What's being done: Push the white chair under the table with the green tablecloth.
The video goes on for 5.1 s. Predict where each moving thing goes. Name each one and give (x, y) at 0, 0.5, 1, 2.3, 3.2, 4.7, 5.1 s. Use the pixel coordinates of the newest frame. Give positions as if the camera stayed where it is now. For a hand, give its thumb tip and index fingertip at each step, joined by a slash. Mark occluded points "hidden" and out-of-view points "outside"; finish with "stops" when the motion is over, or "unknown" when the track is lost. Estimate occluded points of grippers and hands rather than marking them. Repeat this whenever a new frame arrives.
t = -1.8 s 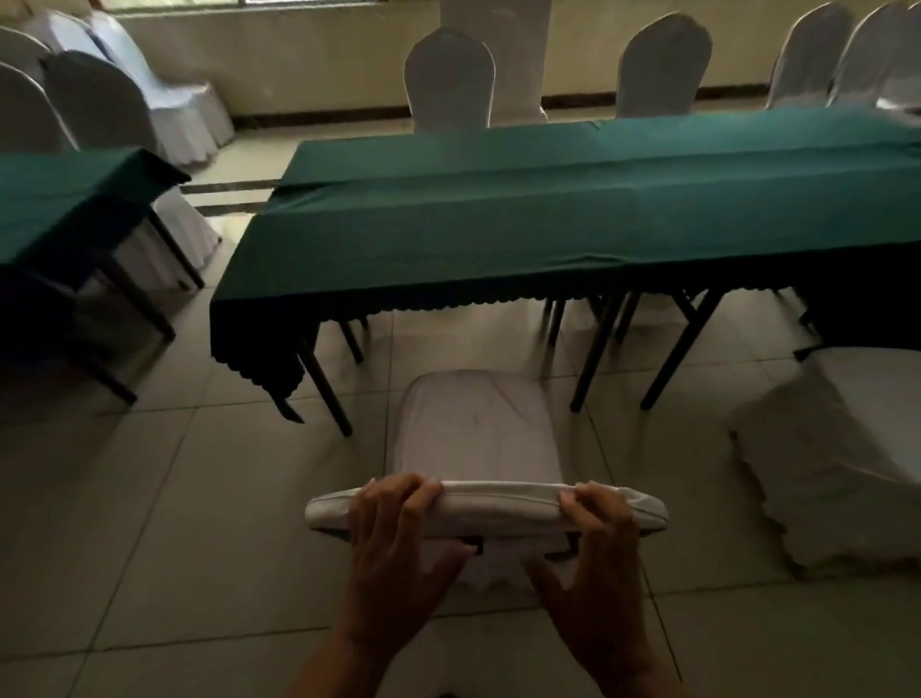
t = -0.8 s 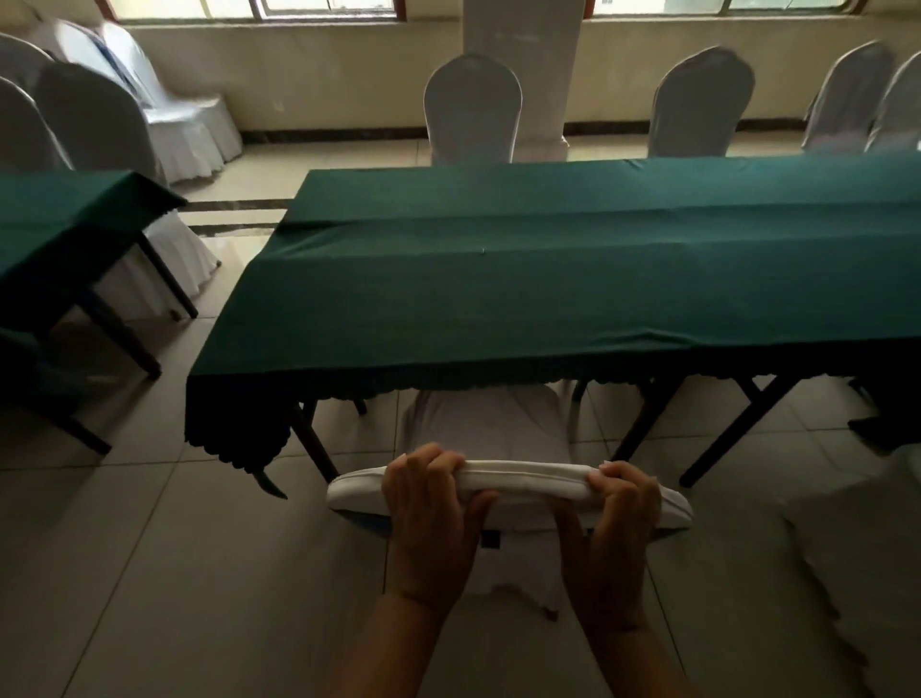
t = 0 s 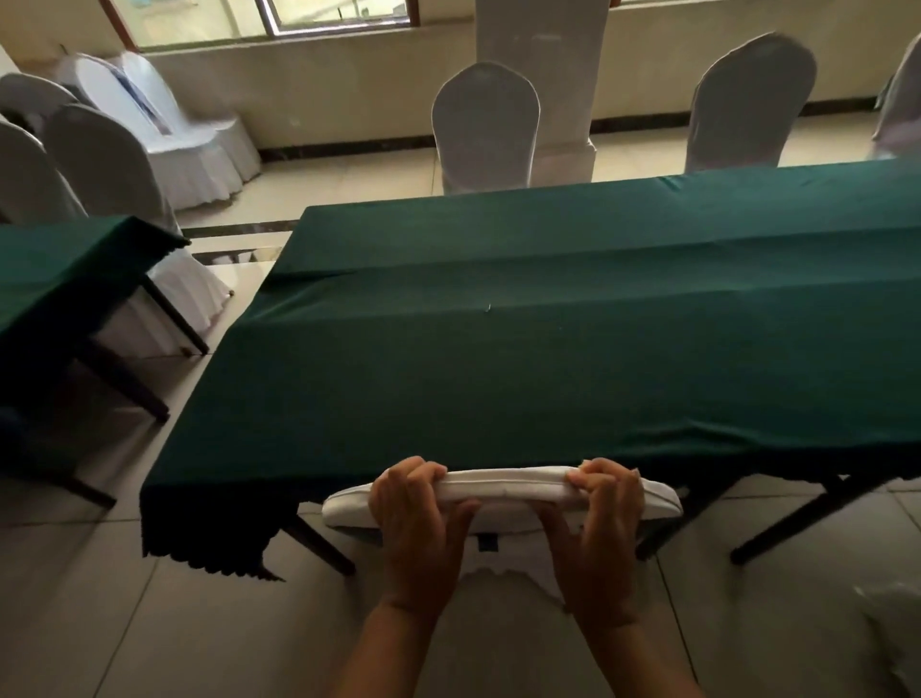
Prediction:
white covered chair with blue sash: (895, 633) (895, 633) (895, 633) (895, 633) (895, 633) outside outside
left hand: (469, 490)/(440, 470) (483, 477)/(451, 460) outside unknown
right hand: (541, 494)/(566, 479) (547, 479)/(575, 464) outside unknown

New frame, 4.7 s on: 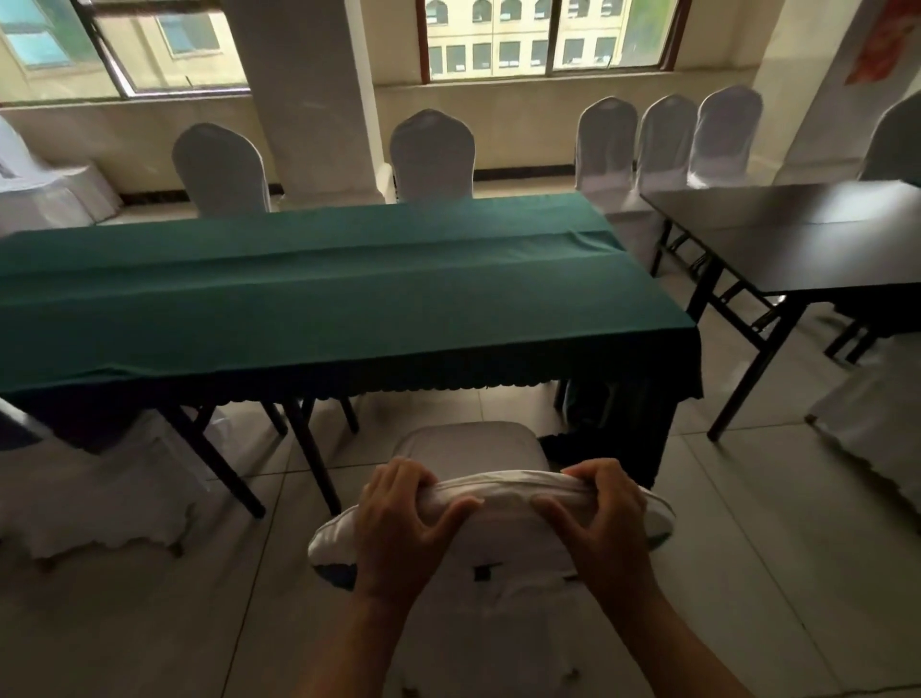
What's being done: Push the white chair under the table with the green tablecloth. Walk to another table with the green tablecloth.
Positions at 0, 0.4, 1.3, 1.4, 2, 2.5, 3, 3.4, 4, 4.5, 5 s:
white covered chair with blue sash: (489, 535) (476, 431) (463, 368) (465, 365) (465, 353) (410, 328) stops
left hand: (474, 492)/(433, 493) (461, 361)/(430, 376) (443, 285)/(418, 301) (445, 281)/(420, 297) (444, 272)/(421, 288) (423, 300)/(419, 302) outside unknown
right hand: (536, 497)/(566, 479) (509, 365)/(530, 359) (483, 293)/(501, 295) (484, 290)/(502, 291) (483, 281)/(501, 283) (463, 313)/(472, 310) outside unknown

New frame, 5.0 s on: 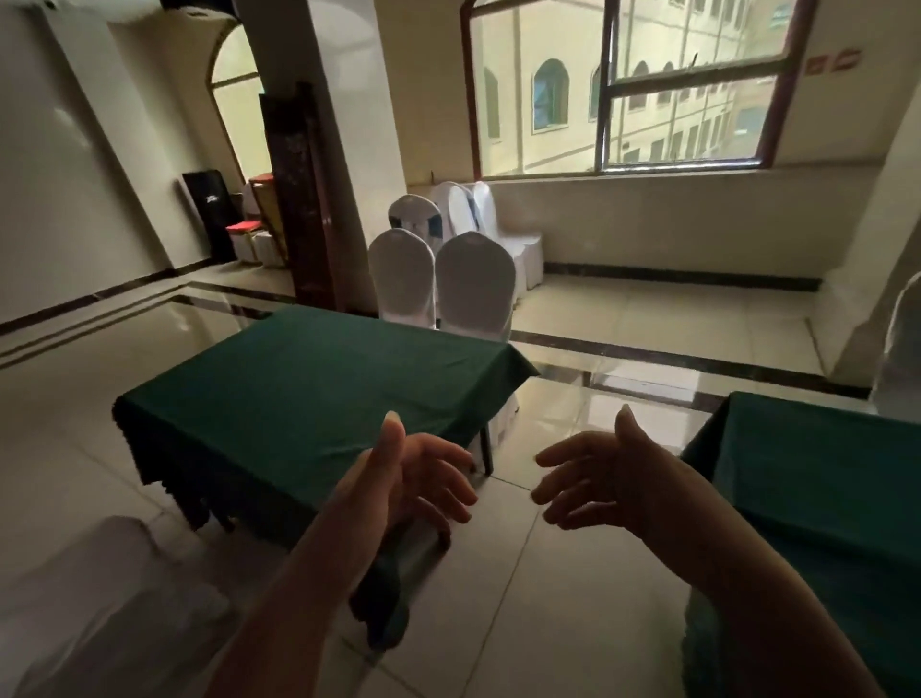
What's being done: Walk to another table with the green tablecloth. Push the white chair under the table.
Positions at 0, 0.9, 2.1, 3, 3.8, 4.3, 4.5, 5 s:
white covered chair with blue sash: (901, 353) (901, 353) (901, 353) (901, 353) (901, 353) (901, 353) (901, 353) outside
left hand: (392, 415)/(468, 465) (578, 181)/(600, 213) (738, 128)/(752, 150) outside outside outside outside outside
right hand: (616, 420)/(537, 466) (649, 187)/(624, 222) (788, 128)/(768, 153) outside outside outside outside outside

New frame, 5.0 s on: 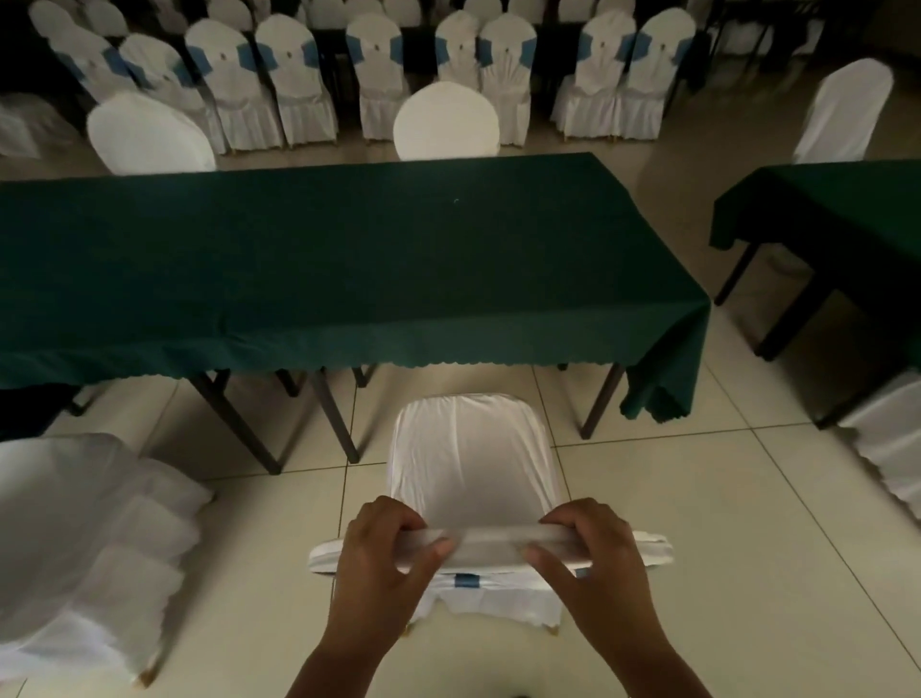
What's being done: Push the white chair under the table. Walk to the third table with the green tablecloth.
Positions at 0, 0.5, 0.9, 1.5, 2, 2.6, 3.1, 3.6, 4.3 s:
white covered chair with blue sash: (482, 535) (477, 505) (479, 439) (476, 378) (474, 373) (475, 379) (499, 380) stops
left hand: (446, 542)/(424, 544) (451, 479)/(408, 476) (459, 362)/(428, 366) (463, 265)/(438, 270) (454, 245)/(432, 251) (454, 251)/(433, 251) (298, 250)/(318, 280) outside unknown
right hand: (527, 554)/(543, 535) (507, 483)/(537, 467) (499, 373)/(526, 355) (493, 270)/(513, 263) (483, 261)/(504, 251) (485, 258)/(502, 247) (338, 238)/(343, 266) outside outside

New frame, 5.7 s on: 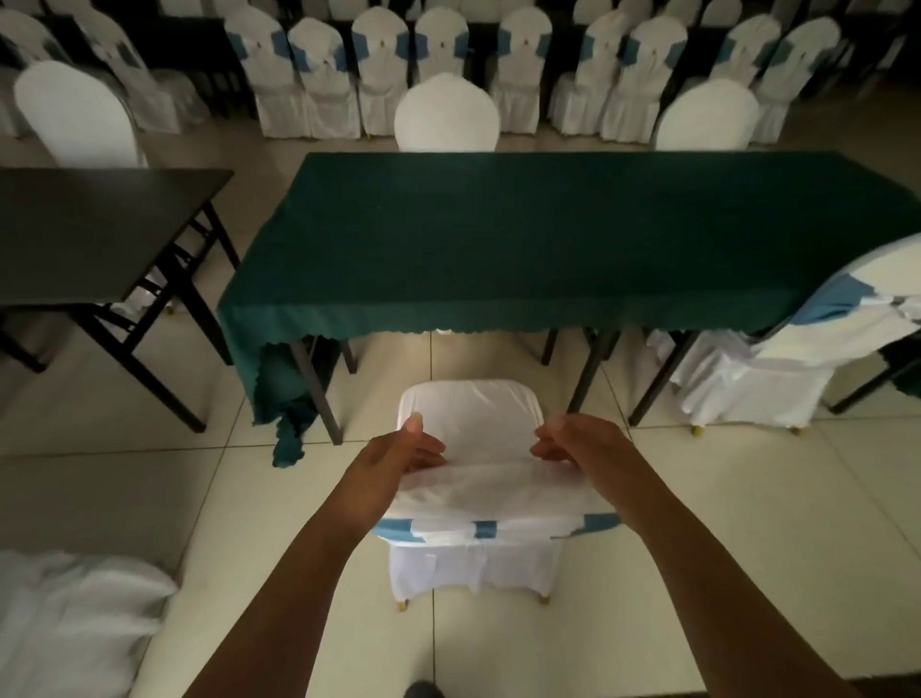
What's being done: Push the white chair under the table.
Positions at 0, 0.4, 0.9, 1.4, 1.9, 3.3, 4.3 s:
white covered chair with blue sash: (478, 496) (478, 499) (476, 484) (468, 429) (454, 395) (452, 376) (453, 366)
left hand: (414, 413)/(449, 451) (472, 489)/(453, 479) (467, 426)/(436, 416) (452, 327)/(428, 319) (439, 268)/(420, 261) (433, 246)/(414, 236) (423, 239)/(419, 235)
right hand: (543, 424)/(534, 444) (531, 489)/(546, 474) (501, 436)/(534, 412) (479, 333)/(505, 320) (462, 272)/(485, 262) (455, 248)/(475, 240) (462, 242)/(473, 233)

